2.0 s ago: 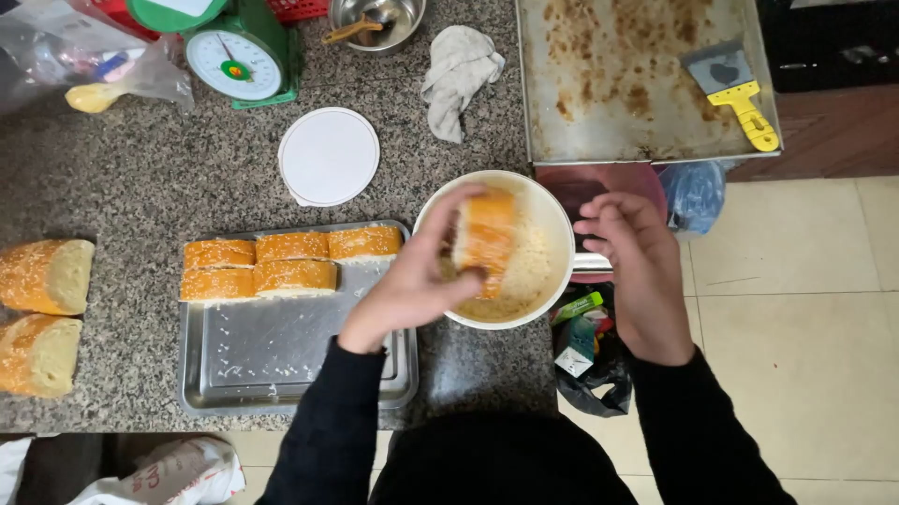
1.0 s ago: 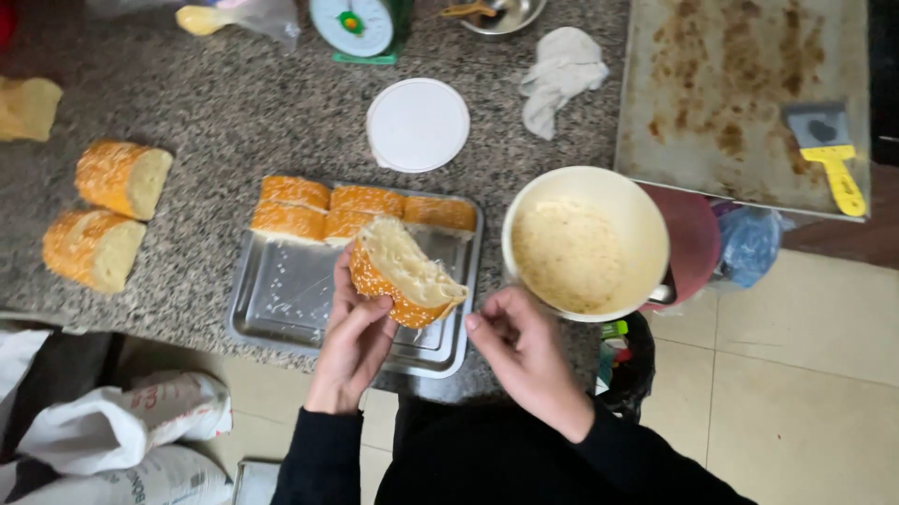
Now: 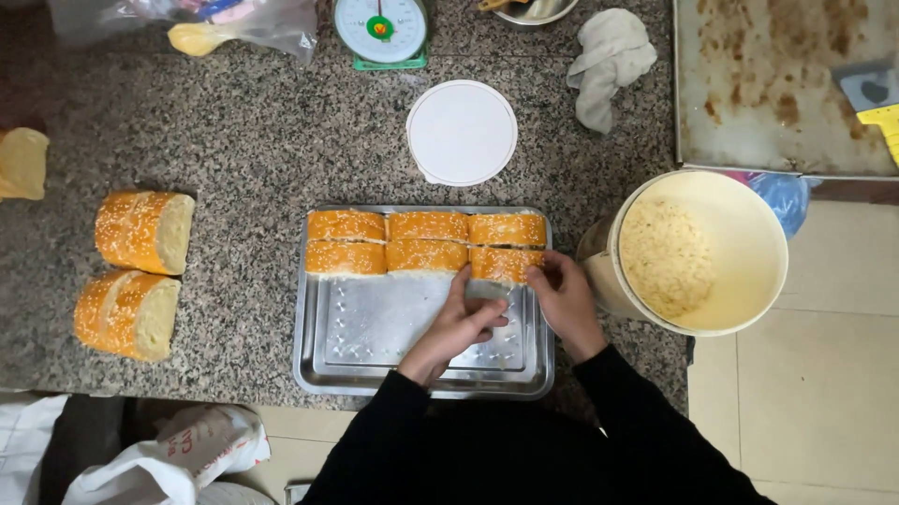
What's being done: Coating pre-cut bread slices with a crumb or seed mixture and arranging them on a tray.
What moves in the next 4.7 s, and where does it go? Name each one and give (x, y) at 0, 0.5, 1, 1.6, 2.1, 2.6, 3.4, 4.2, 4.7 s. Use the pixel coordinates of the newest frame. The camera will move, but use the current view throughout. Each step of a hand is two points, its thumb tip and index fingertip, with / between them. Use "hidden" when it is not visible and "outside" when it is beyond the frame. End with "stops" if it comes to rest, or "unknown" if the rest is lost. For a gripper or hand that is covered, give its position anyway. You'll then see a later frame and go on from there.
sesame bread slice: (145, 317) (145, 317) (145, 317) (159, 303) (142, 323) (450, 308) (559, 283) (561, 272) (791, 260)
white saucepan of crumb mixture: (698, 252) (698, 252) (698, 252) (698, 252) (698, 252) (698, 252) (704, 265) (720, 231) (690, 265)
left hand: (505, 301)/(466, 268) (487, 305)/(453, 264) (218, 333)/(218, 333) (124, 316)/(154, 348) (113, 336)/(84, 357) (420, 331)/(389, 261) (581, 309)/(501, 245) (588, 300)/(507, 228) (782, 320)/(806, 201)
right hand: (526, 269)/(540, 256) (525, 269)/(543, 255) (491, 270)/(490, 252) (410, 266)/(403, 266) (401, 269)/(393, 263) (492, 355)/(493, 270) (766, 291)/(765, 270) (777, 268)/(774, 220) (742, 268)/(746, 287)

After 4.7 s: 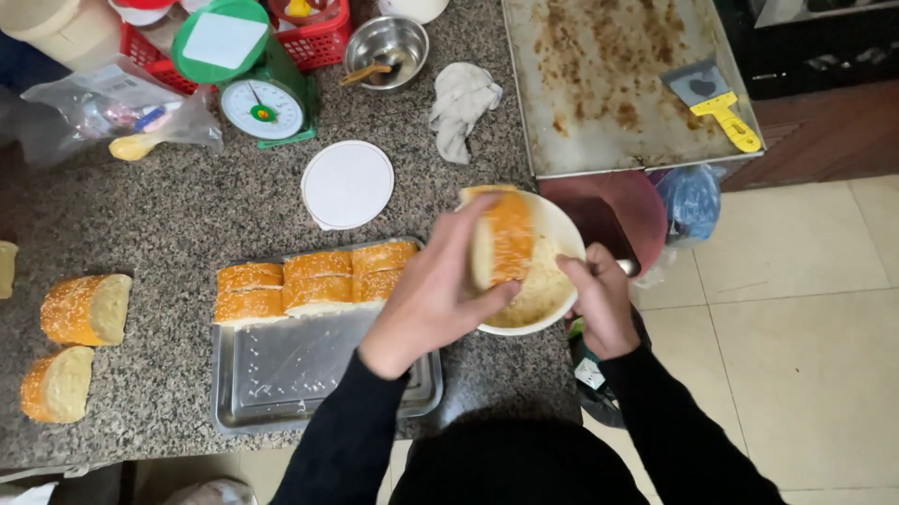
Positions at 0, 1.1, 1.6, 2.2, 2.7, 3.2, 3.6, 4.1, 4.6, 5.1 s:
sesame bread slice: (501, 238) (520, 248) (479, 245) (477, 260) (466, 256) (464, 258) (458, 255) (461, 263) (463, 274) (465, 249)
left hand: (518, 291)/(501, 189) (518, 293)/(527, 235) (454, 276)/(452, 194) (455, 292)/(455, 206) (442, 291)/(440, 203) (443, 293)/(441, 211) (435, 285)/(432, 203) (441, 296)/(439, 211) (448, 304)/(446, 218) (457, 287)/(429, 219)
right hand: (561, 258)/(572, 274) (603, 232)/(598, 255) (541, 249)/(538, 223) (527, 258)/(527, 243) (537, 263)/(537, 248) (528, 266)/(525, 263) (511, 287)/(503, 282) (503, 277)/(496, 273) (502, 269)/(508, 261) (483, 309)/(506, 245)

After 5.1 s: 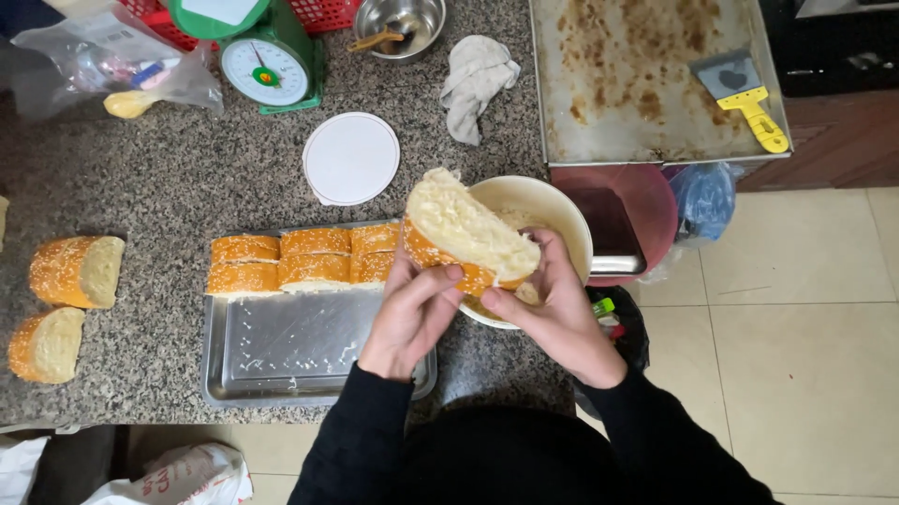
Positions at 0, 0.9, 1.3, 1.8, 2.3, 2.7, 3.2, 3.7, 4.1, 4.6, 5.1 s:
sesame bread slice: (468, 236) (541, 257) (528, 240) (530, 237) (513, 223) (483, 234) (477, 236) (465, 241) (443, 247) (360, 292) (271, 322)
left hand: (456, 274)/(432, 200) (545, 317)/(566, 190) (525, 286)/(542, 219) (529, 283)/(539, 220) (515, 261)/(514, 172) (450, 263)/(460, 176) (453, 265)/(452, 182) (439, 266)/(442, 183) (414, 272)/(417, 188) (345, 320)/(333, 235) (269, 346)/(263, 270)
right hand: (482, 299)/(511, 233) (555, 236)/(541, 194) (644, 194)/(626, 185) (648, 206)/(635, 205) (637, 208)/(626, 209) (528, 260)/(519, 227) (553, 243)/(549, 234) (514, 281)/(502, 273) (542, 276)/(522, 261) (483, 291)/(497, 265) (494, 275)/(507, 270)

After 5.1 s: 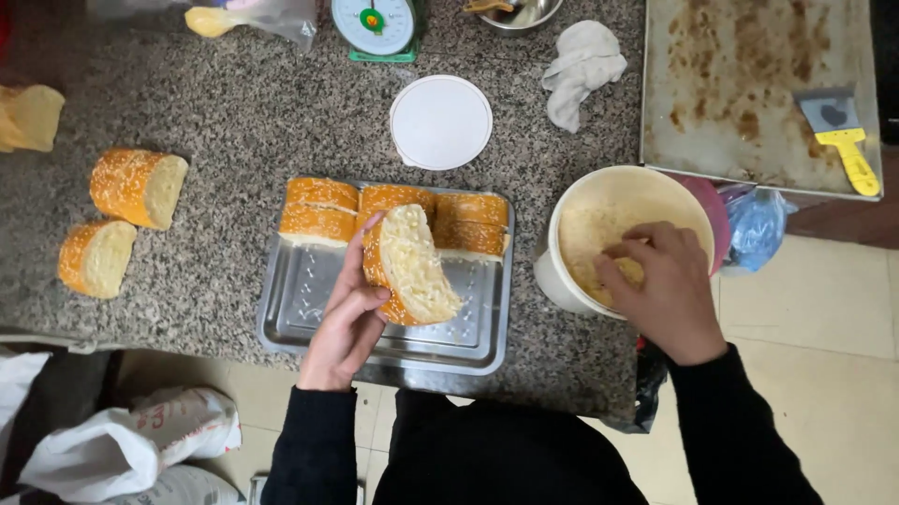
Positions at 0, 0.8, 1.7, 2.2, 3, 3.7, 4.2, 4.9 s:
sesame bread slice: (409, 267) (342, 251) (317, 259) stops
sesame bread slice: (155, 191) (155, 191) (155, 191) (155, 191) (155, 191) (135, 170) (265, 229) (603, 198)
left hand: (383, 292)/(377, 214) (332, 273)/(304, 215) (275, 263)/(280, 259) (283, 268)/(289, 263) (156, 226)/(166, 235) (139, 171)/(116, 199) (223, 219)/(210, 186) (619, 242)/(591, 117)
right hand: (602, 262)/(612, 259) (494, 248)/(498, 224) (341, 258)/(371, 259) (323, 248)/(355, 256) (291, 253)/(320, 236) (317, 252)/(320, 242) (302, 287)/(323, 208) (720, 254)/(724, 229)

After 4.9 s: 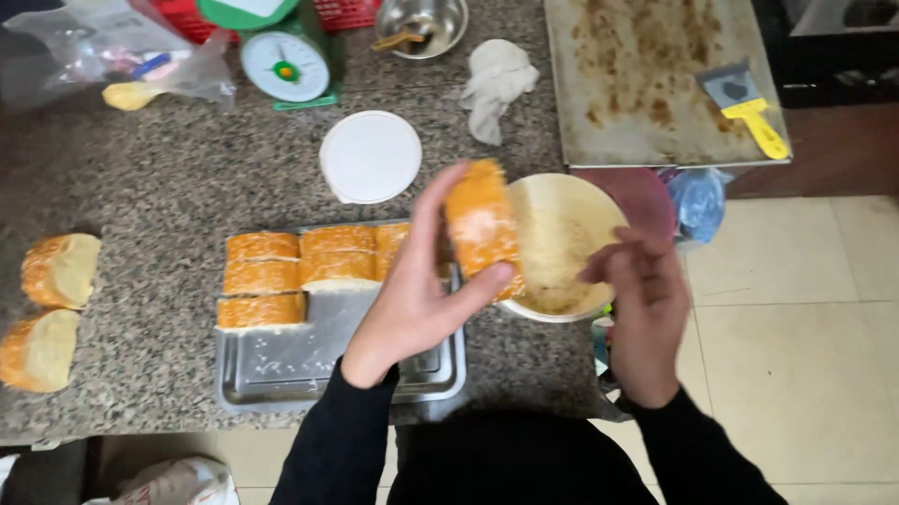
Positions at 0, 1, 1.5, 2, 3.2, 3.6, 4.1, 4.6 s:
sesame bread slice: (485, 229) (565, 232) (557, 223) (544, 252) (532, 257) (511, 250) stops
left hand: (506, 268)/(460, 155) (569, 275)/(571, 216) (574, 251)/(560, 171) (514, 270)/(520, 189) (507, 279)/(512, 192) (486, 273)/(488, 188) (492, 274)/(494, 193) (488, 271)/(485, 185)
right hand: (621, 255)/(621, 230) (690, 235)/(673, 229) (615, 266)/(615, 227) (599, 245)/(598, 204) (571, 284)/(553, 262) (582, 274)/(573, 266) (597, 263)/(592, 259) (571, 306)/(546, 284)

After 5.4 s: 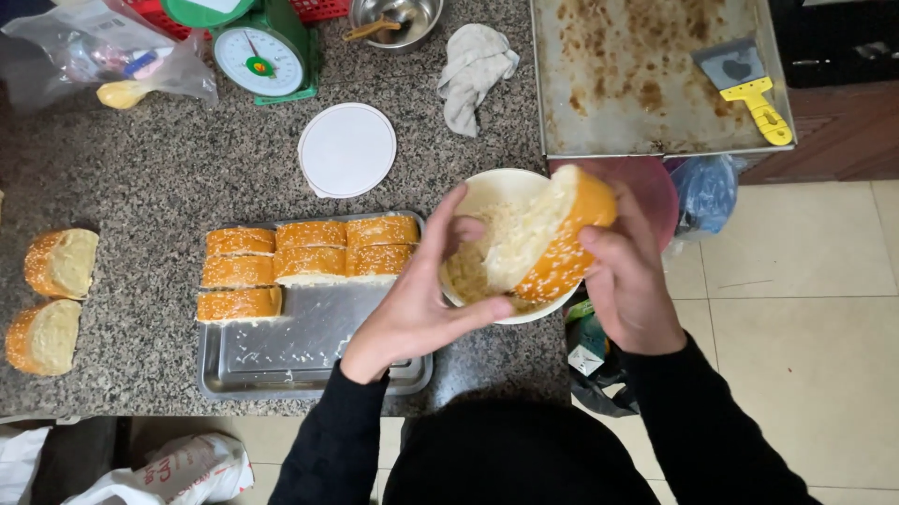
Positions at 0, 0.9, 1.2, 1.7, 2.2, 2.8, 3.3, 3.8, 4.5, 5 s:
sesame bread slice: (552, 236) (527, 246) (524, 240) (533, 223) (486, 225) (478, 257) (454, 252) (451, 252) (471, 266) (450, 258)
left hand: (511, 310)/(464, 186) (532, 282)/(548, 220) (524, 274)/(539, 220) (533, 273)/(539, 201) (475, 254)/(481, 168) (444, 280)/(459, 187) (414, 276)/(425, 187) (408, 278)/(417, 189) (435, 289)/(446, 196) (419, 289)/(422, 197)
right hand: (587, 232)/(577, 174) (658, 205)/(647, 182) (649, 203)/(633, 190) (653, 209)/(644, 202) (605, 206)/(594, 201) (496, 256)/(486, 231) (532, 266)/(518, 253) (545, 251)/(538, 244) (503, 264)/(496, 260) (519, 267)/(516, 263)

